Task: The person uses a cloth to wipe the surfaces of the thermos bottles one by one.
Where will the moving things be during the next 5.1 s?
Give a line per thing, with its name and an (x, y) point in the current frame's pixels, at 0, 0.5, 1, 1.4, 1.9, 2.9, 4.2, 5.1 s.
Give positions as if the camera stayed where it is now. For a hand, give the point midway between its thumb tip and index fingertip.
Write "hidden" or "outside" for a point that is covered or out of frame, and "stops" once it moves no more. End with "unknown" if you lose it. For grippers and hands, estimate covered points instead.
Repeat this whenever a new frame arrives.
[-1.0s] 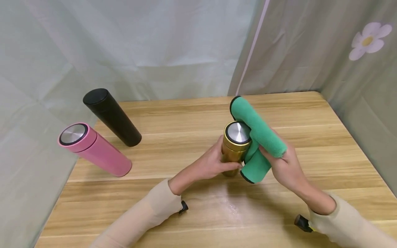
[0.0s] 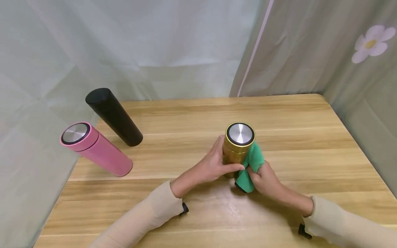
gold thermos bottle: (236, 152) (236, 152) (234, 148) (232, 146) (229, 146) (230, 147) (229, 146) (227, 145)
green cloth with black trim: (251, 166) (250, 166) (261, 148) (262, 139) (249, 142) (243, 158) (254, 163) (250, 145)
left hand: (233, 152) (228, 153) (226, 149) (226, 147) (222, 147) (221, 149) (224, 150) (220, 146)
right hand: (238, 162) (240, 156) (253, 147) (253, 139) (236, 142) (230, 162) (241, 155) (240, 143)

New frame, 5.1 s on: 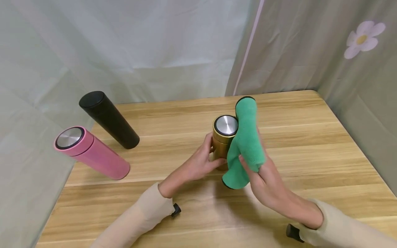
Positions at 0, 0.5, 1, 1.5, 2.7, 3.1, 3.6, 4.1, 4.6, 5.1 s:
gold thermos bottle: (223, 144) (222, 144) (225, 144) (225, 145) (214, 131) (204, 114) (206, 115) (208, 118) (203, 115) (203, 114)
green cloth with black trim: (244, 143) (241, 141) (241, 145) (239, 158) (238, 157) (240, 161) (246, 154) (242, 144) (232, 149) (228, 159)
left hand: (216, 146) (215, 146) (215, 145) (218, 144) (213, 131) (205, 114) (207, 115) (211, 120) (207, 119) (206, 116)
right hand: (234, 142) (230, 134) (227, 150) (226, 160) (227, 160) (236, 157) (240, 149) (236, 139) (225, 142) (223, 153)

